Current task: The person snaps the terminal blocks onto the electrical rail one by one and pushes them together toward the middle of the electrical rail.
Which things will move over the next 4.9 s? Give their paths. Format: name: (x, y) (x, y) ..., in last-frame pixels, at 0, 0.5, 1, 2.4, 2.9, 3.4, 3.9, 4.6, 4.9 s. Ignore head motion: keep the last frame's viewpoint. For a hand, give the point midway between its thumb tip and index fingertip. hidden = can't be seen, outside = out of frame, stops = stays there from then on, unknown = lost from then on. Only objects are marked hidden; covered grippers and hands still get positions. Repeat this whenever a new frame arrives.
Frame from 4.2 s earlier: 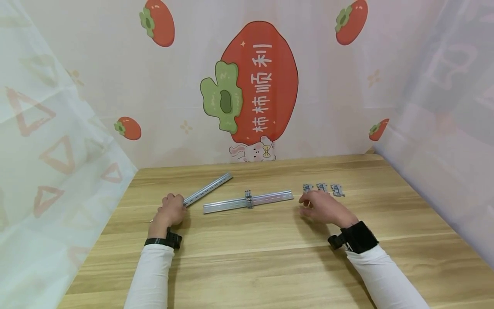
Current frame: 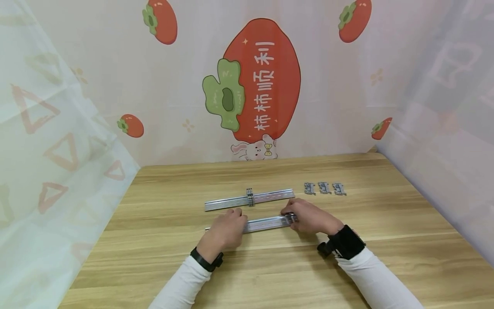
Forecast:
small gray terminal block: (339, 188) (339, 188) (336, 188) (339, 192) (339, 195) (339, 195) (337, 189) (322, 186) (317, 186)
left hand: (238, 230) (248, 227) stops
right hand: (284, 222) (295, 208) (325, 187) (335, 193) (336, 198) (335, 197) (329, 189) (315, 189) (312, 190)

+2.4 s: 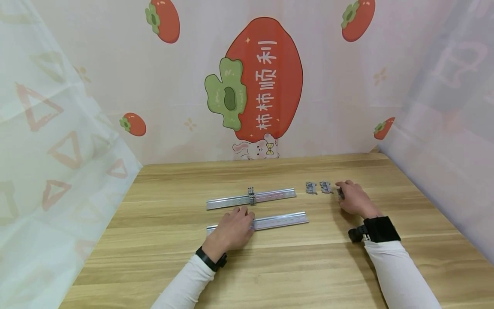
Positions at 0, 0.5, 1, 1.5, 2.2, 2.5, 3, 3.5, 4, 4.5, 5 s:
small gray terminal block: (340, 192) (341, 195) (341, 195) (338, 188) (324, 185) (319, 186) (306, 190) (291, 202) (283, 209) (273, 214) (269, 216)
right hand: (337, 193) (337, 198) (337, 196) (331, 189) (317, 188) (313, 189) (300, 193) (284, 205) (276, 211) (268, 217) (262, 218)

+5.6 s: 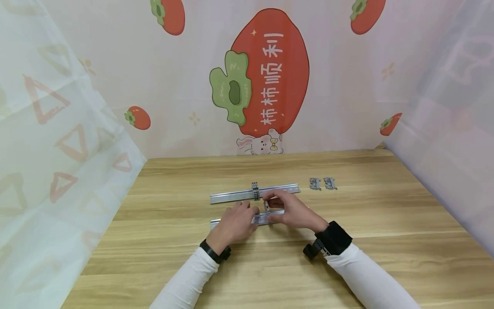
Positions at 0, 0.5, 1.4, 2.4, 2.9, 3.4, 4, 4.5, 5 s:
right hand: (262, 210) (263, 208) (260, 212) (256, 213) (257, 213) (257, 214) (257, 216) stops

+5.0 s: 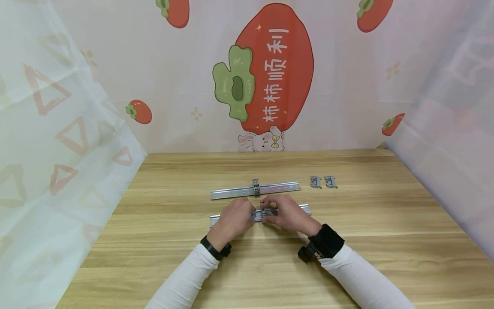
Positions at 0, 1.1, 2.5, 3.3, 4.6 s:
right hand: (259, 217) (258, 217) (259, 217) (257, 217) (295, 191)

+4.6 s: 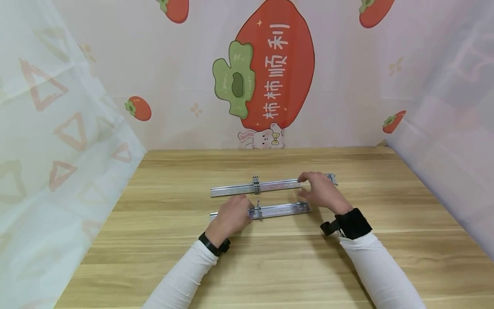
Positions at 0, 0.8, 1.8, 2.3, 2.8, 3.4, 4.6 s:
small gray terminal block: hidden (315, 182) (317, 188) (317, 189) (317, 189) (316, 186) (305, 178)
right hand: (295, 188) (311, 182) (311, 192) (311, 193) (312, 192) (310, 188) (298, 180)

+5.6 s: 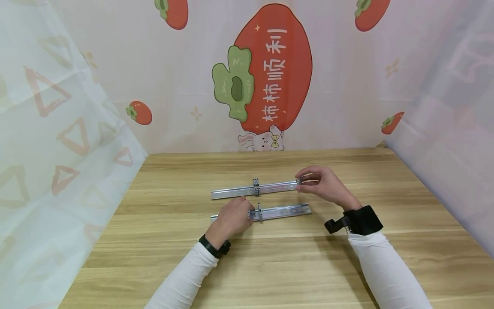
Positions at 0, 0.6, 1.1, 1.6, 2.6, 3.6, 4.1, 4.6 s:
small gray terminal block: (299, 182) (298, 182) (298, 182) (297, 183) (272, 205) (267, 208) stops
right hand: (293, 185) (293, 184) (293, 185) (292, 183) (268, 209) (265, 214) stops

